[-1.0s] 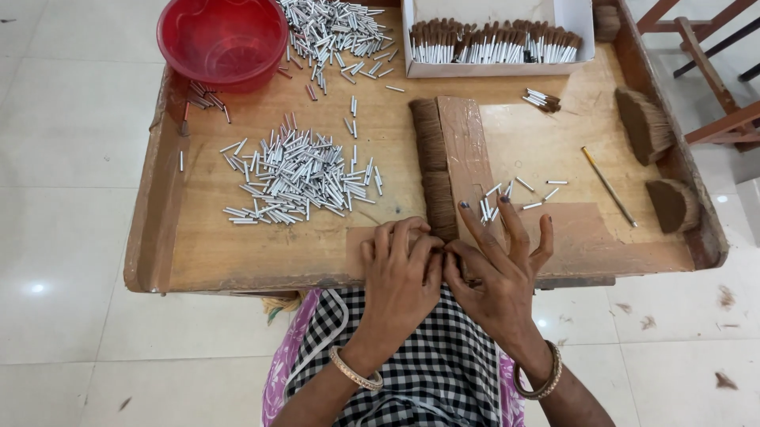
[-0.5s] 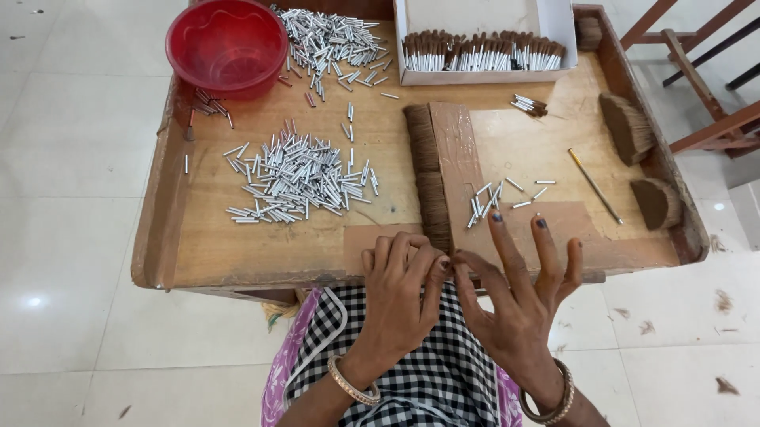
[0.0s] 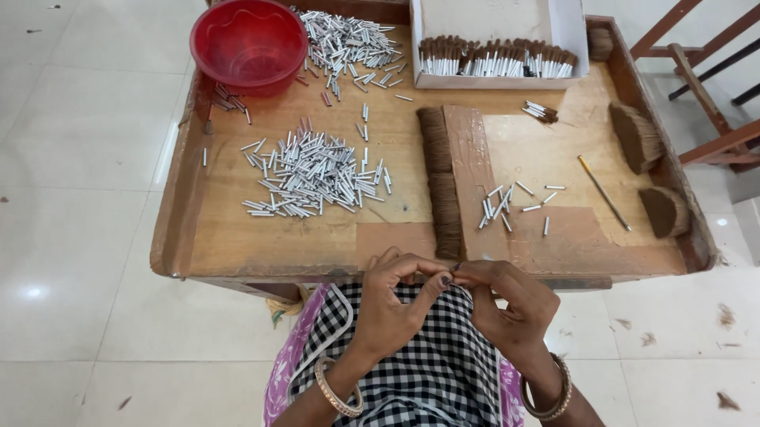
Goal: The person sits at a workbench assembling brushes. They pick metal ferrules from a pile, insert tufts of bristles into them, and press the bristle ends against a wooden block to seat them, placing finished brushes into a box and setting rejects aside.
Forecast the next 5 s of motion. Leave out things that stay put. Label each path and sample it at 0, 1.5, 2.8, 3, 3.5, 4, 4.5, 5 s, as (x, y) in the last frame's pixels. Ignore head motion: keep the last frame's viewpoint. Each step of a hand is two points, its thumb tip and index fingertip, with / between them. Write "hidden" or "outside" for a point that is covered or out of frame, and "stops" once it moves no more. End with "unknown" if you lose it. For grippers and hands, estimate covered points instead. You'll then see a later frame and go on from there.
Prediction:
left hand: (444, 275)/(443, 273) (434, 273)/(431, 276) (442, 279)/(437, 280) (434, 216)/(433, 177) (455, 167)/(444, 124) (408, 123)/(415, 114) (409, 128)/(415, 116) (406, 138)/(410, 122)
right hand: (475, 274)/(465, 267) (464, 278)/(460, 270) (473, 283)/(465, 279) (525, 221)/(533, 191) (495, 152)/(493, 148) (472, 169)/(467, 116) (429, 138)/(424, 108) (451, 181)/(442, 145)

